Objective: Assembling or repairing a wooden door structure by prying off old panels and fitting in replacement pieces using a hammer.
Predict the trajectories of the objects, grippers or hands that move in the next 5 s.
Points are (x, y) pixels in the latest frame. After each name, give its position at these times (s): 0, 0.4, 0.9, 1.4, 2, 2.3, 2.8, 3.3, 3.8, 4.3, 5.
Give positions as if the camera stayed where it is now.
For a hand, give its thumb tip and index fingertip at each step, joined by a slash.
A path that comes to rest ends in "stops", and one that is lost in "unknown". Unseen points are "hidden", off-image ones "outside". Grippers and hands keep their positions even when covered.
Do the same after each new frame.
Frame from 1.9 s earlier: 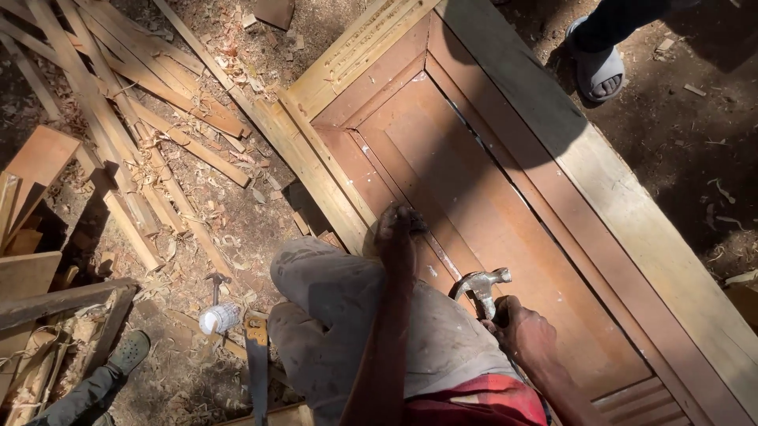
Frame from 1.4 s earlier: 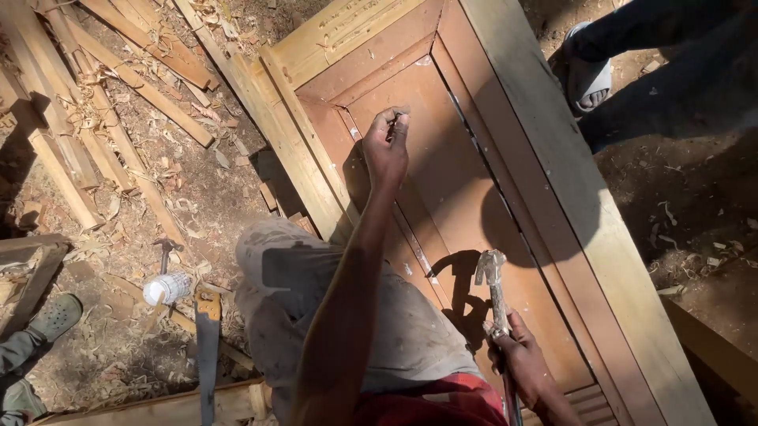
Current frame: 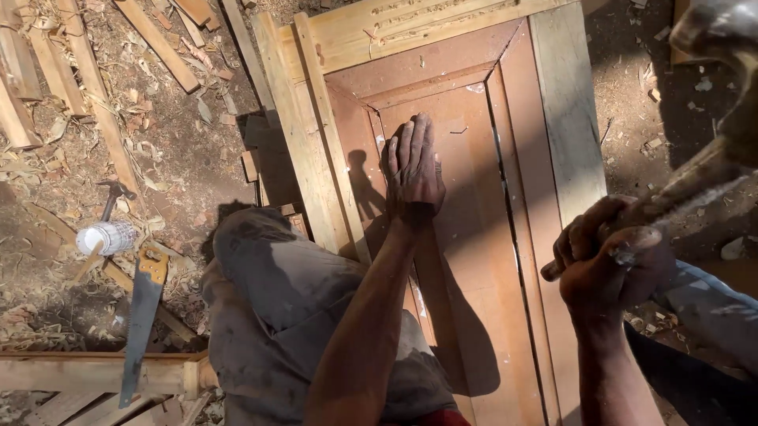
steel claw hammer: (681, 189) (581, 187) (587, 192) (572, 209) (536, 176) (518, 173) (512, 167) (532, 172) (549, 156) (541, 153) (487, 181)
left hand: (439, 159)/(435, 120) (440, 165)/(438, 128) (453, 147)/(465, 140) (455, 134)/(464, 133) (461, 136)/(459, 139) (458, 136)/(455, 144) (465, 141)/(462, 145) (462, 140)/(462, 147) (435, 146)/(426, 104) (421, 145)/(420, 102) (419, 145)/(425, 106)
right hand: (626, 230)/(581, 224) (566, 209)/(542, 238) (583, 236)/(545, 263) (571, 239)/(536, 263) (533, 217)/(507, 232) (526, 201)/(510, 225) (521, 212)/(498, 237) (531, 211)/(510, 235) (541, 205)/(536, 235) (529, 198)/(512, 227) (499, 214)/(498, 228)

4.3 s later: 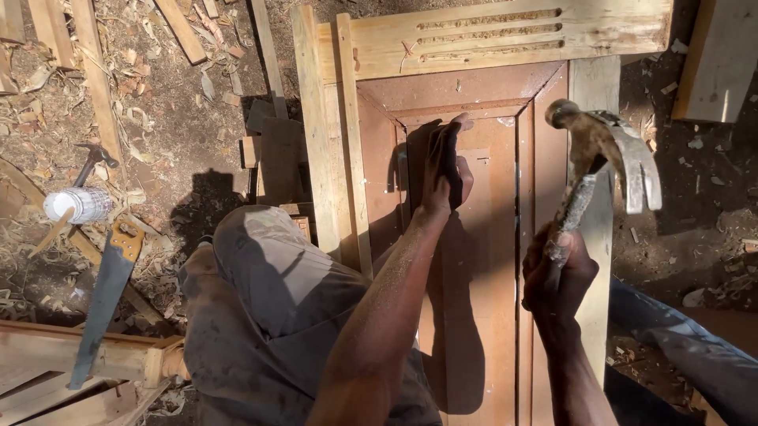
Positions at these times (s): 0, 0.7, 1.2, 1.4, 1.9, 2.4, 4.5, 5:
steel claw hammer: (580, 189) (514, 205) (500, 209) (517, 238) (510, 249) (525, 225) hidden outside
small nails: hidden hidden hidden hidden hidden hidden (485, 387) (505, 373)
left hand: (451, 155)/(462, 113) (448, 155)/(465, 117) (451, 146)/(473, 115) (449, 147)/(471, 117) (488, 148)/(506, 138) (496, 157)/(511, 147) (496, 398)/(499, 397) (503, 367)/(508, 376)
right hand: (561, 233)/(535, 256) (522, 241)/(517, 254) (499, 228)/(495, 251) (495, 255)/(476, 273) (475, 260)/(473, 272) (486, 249)/(485, 260) unknown

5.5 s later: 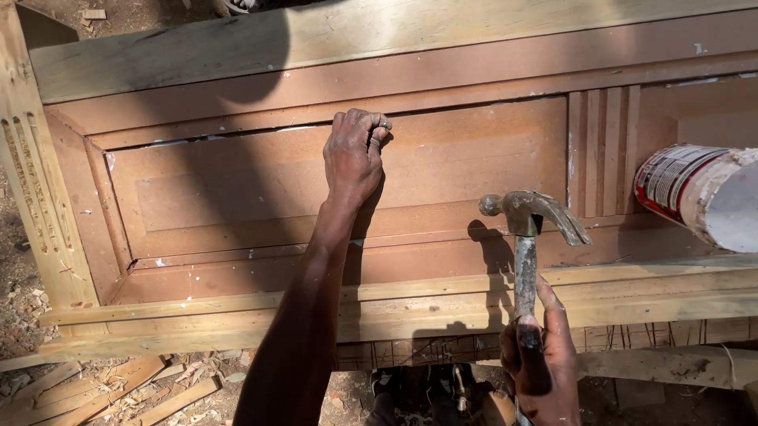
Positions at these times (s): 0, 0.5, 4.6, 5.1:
steel claw hammer: (526, 272) (672, 219) hidden hidden
small nails: (385, 125) (531, 126) (615, 252) (635, 217)
left hand: (380, 128)/(385, 128) (528, 134)/(534, 126) (613, 251)/(614, 243) (600, 231)/(591, 231)
right hand: (531, 317)/(539, 276) (625, 276)/(618, 250) unknown

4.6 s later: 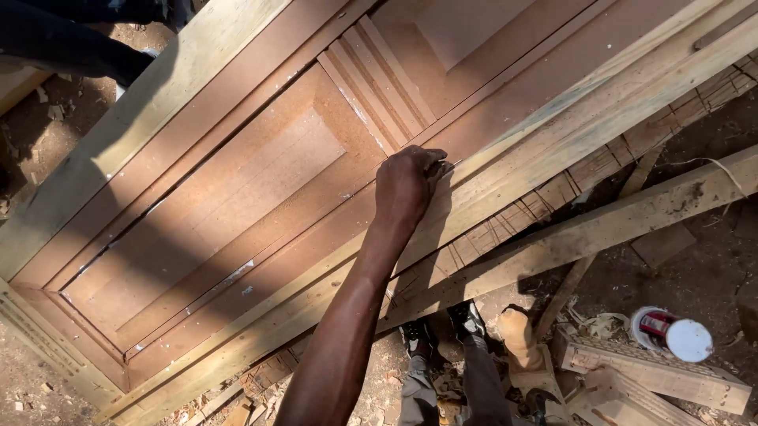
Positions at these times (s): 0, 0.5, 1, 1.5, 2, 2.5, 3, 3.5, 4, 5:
steel claw hammer: hidden hidden (568, 352) (545, 167) (513, 129) (587, 155) (597, 191) (573, 178) (487, 150) (562, 341)
small nails: (448, 167) (432, 133) (412, 91) (445, 77) (445, 82) hidden hidden hidden hidden hidden
left hand: (444, 167)/(444, 159) (449, 148)/(443, 151) (420, 86)/(425, 77) (445, 76)/(443, 75) (443, 80)/(440, 79) (408, 82)/(422, 40) (409, 77)/(417, 23) (409, 78)/(419, 26) (410, 76)/(422, 31) (421, 171)/(413, 183)

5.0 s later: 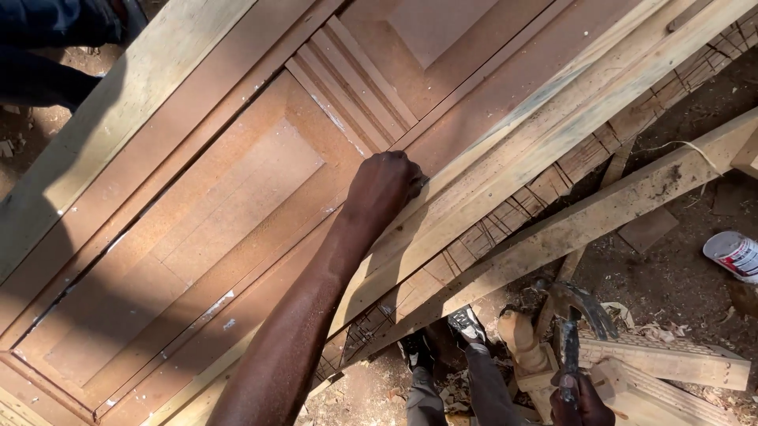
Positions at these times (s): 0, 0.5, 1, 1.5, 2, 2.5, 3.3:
steel claw hammer: (570, 343) (584, 293) (599, 240) (518, 41) (447, 21) (452, 22) (648, 107)
small nails: hidden hidden (379, 10) (384, 11) (392, 20) hidden hidden
left hand: (404, 181)/(398, 194) (422, 136)/(415, 131) (374, 8)/(383, 4) (379, 9)/(387, 11) (386, 24)/(388, 16) (356, 33)/outside (358, 44)/(361, 4)

